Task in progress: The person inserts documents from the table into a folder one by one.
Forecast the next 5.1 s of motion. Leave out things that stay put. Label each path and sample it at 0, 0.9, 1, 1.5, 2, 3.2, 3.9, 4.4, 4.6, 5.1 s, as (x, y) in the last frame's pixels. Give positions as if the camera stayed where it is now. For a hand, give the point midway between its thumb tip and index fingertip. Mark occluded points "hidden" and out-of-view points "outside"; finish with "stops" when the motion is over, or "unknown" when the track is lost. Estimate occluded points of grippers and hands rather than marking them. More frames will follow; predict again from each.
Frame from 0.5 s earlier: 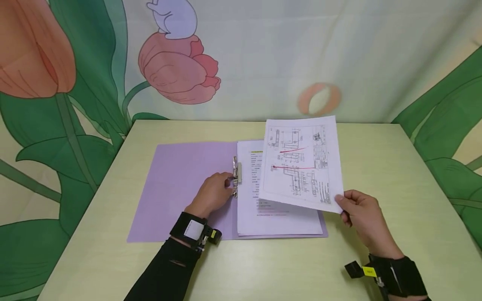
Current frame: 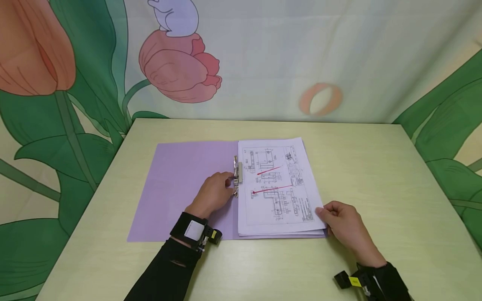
left hand: (233, 182) (235, 182) (235, 182) (234, 180) (231, 166) (239, 157) (238, 179) stops
right hand: (316, 209) (313, 211) (313, 211) (316, 210) (294, 190) (260, 185) stops

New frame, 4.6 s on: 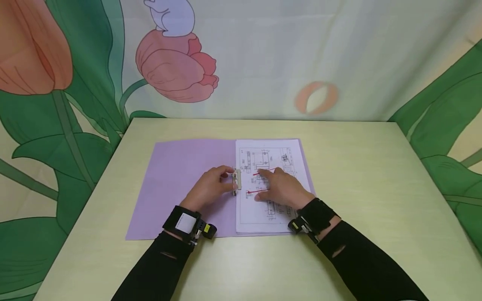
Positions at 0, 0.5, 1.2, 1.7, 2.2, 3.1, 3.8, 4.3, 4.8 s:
white sheet with technical drawing and red marks: (273, 183) (273, 183) (273, 183) (273, 183) (283, 182) (293, 179) (306, 178) (310, 178) (310, 178)
purple folder with metal clip: (227, 186) (227, 186) (227, 186) (226, 186) (236, 184) (248, 181) (262, 179) (265, 179) (267, 180)
left hand: (236, 178) (234, 181) (234, 181) (235, 181) (244, 178) (220, 174) (195, 167) (187, 157) (205, 151)
right hand: (256, 183) (256, 182) (255, 182) (256, 183) (265, 181) (281, 175) (295, 174) (293, 180) (296, 182)

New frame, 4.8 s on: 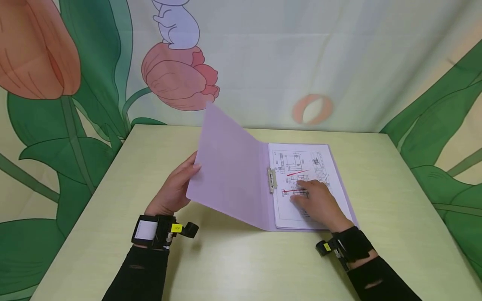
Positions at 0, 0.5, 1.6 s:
purple folder with metal clip: (265, 184) (268, 184) (287, 178)
left hand: (206, 155) (239, 164) (262, 184)
right hand: (293, 188) (322, 187) (320, 182)

